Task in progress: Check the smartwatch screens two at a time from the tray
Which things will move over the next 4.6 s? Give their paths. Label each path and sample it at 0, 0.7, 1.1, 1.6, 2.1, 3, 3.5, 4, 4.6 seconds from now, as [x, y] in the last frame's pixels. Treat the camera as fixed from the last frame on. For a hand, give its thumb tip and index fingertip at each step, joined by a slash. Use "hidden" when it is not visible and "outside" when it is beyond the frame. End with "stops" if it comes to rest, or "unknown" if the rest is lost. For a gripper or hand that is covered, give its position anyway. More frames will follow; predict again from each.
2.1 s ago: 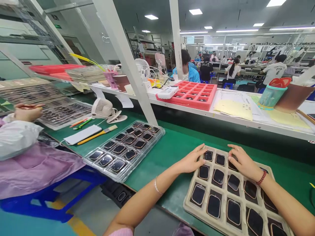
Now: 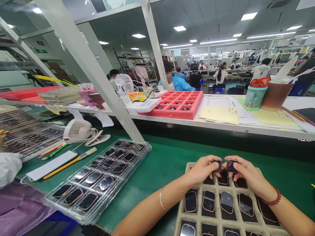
gold-rimmed smartwatch: [233, 166] [231, 170] [231, 170] [231, 170] [232, 170] [232, 171] stops
left hand: [220, 164]/[223, 161] [218, 168]/[220, 165] [217, 169]/[220, 164] [218, 168]/[220, 166] [213, 171]/[220, 165] [218, 168]/[221, 165] [218, 173]/[220, 166] stops
right hand: [231, 162]/[225, 160] [229, 169]/[222, 165] [228, 169]/[222, 166] [229, 168]/[223, 169] [230, 170]/[225, 168] [230, 169]/[223, 166] [228, 173]/[222, 167] [228, 171]/[221, 168] [228, 170]/[221, 169]

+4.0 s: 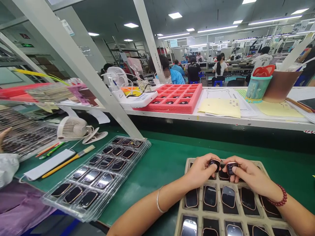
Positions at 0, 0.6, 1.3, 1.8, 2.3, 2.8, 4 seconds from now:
left hand: [218, 167]/[221, 163] [218, 167]/[221, 163] [218, 169]/[220, 158] stops

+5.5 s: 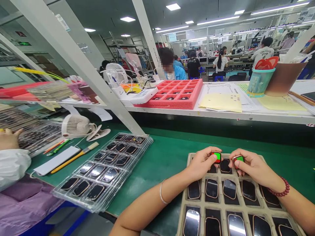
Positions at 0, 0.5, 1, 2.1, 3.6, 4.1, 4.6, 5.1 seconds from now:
gold-rimmed smartwatch: [216, 157] [216, 158] [216, 158] [217, 157] [214, 151] [215, 146] [219, 158] [219, 159]
gold-rimmed smartwatch: [238, 161] [237, 159] [237, 161] [233, 160] [236, 153] [236, 146] [237, 159] [237, 159]
left hand: [220, 155]/[222, 153] [219, 162]/[222, 153] [219, 163]/[223, 155] [218, 163]/[223, 151] [221, 163]/[218, 142] [212, 145]/[219, 147] [223, 164]/[224, 149] [224, 167]/[226, 154]
right hand: [233, 161]/[230, 161] [233, 163]/[228, 156] [233, 167]/[229, 160] [233, 167]/[225, 157] [235, 163]/[229, 143] [243, 148]/[232, 147] [233, 164]/[229, 156] [233, 166]/[228, 157]

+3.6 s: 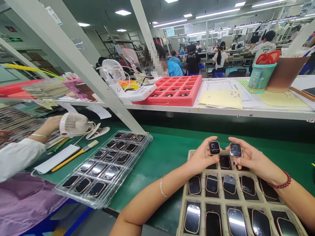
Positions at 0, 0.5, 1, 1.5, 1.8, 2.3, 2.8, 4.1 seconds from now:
gold-rimmed smartwatch: [214, 147] [215, 143] [219, 154] [219, 156] [219, 156] [217, 157] [217, 155] [217, 154]
gold-rimmed smartwatch: [236, 149] [236, 142] [237, 156] [237, 155] [236, 157] stops
left hand: [221, 160]/[218, 139] [212, 142]/[219, 144] [223, 160]/[224, 146] [224, 163]/[226, 150] [224, 165]/[226, 151] [223, 159]/[224, 153] [223, 161]/[224, 152] [220, 165]/[223, 147]
right hand: [235, 159]/[229, 140] [243, 144]/[232, 143] [233, 161]/[229, 153] [233, 162]/[228, 154] [233, 163]/[228, 154] [233, 164]/[226, 155] stops

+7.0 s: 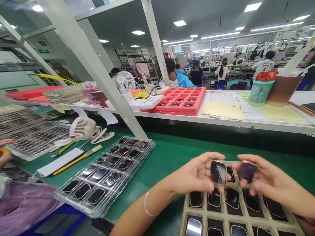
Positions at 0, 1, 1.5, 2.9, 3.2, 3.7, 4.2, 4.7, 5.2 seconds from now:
gold-rimmed smartwatch: [219, 172] [217, 161] [221, 166] [218, 167] [213, 163] [201, 167] stops
gold-rimmed smartwatch: [247, 171] [234, 166] [234, 168] [237, 169] [235, 168] [213, 170] [213, 170] [213, 170] hidden
gold-rimmed smartwatch: [229, 174] [229, 174] [229, 174] [229, 174] [229, 174] [229, 174] [229, 174] [238, 171] [252, 163]
gold-rimmed smartwatch: [245, 177] [245, 177] [245, 177] [245, 177] [245, 177] [245, 177] [245, 177] [252, 177] [273, 176]
left hand: [215, 195]/[224, 162] [222, 167]/[222, 154] [224, 169]/[223, 154] [224, 172]/[224, 161] [216, 164]/[218, 160] [197, 179]/[202, 162] [203, 176]/[212, 169] [240, 174]/[243, 172] [260, 165]/[262, 160]
right hand: [250, 187]/[237, 164] [235, 169]/[227, 157] [238, 169]/[229, 158] [235, 172]/[227, 163] [233, 167]/[229, 164] [221, 168]/[211, 165] [239, 171]/[238, 170] [251, 181]/[252, 178] [265, 174]/[271, 175]

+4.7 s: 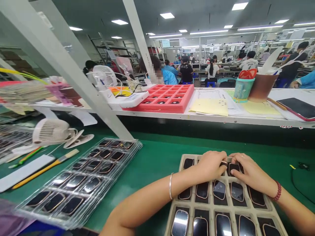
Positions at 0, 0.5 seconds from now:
gold-rimmed smartwatch: [223, 165] [235, 156]
gold-rimmed smartwatch: [234, 168] [251, 166]
left hand: [224, 167]/[226, 165] [240, 156]/[243, 152]
right hand: [234, 172]/[235, 169] [245, 165]/[250, 165]

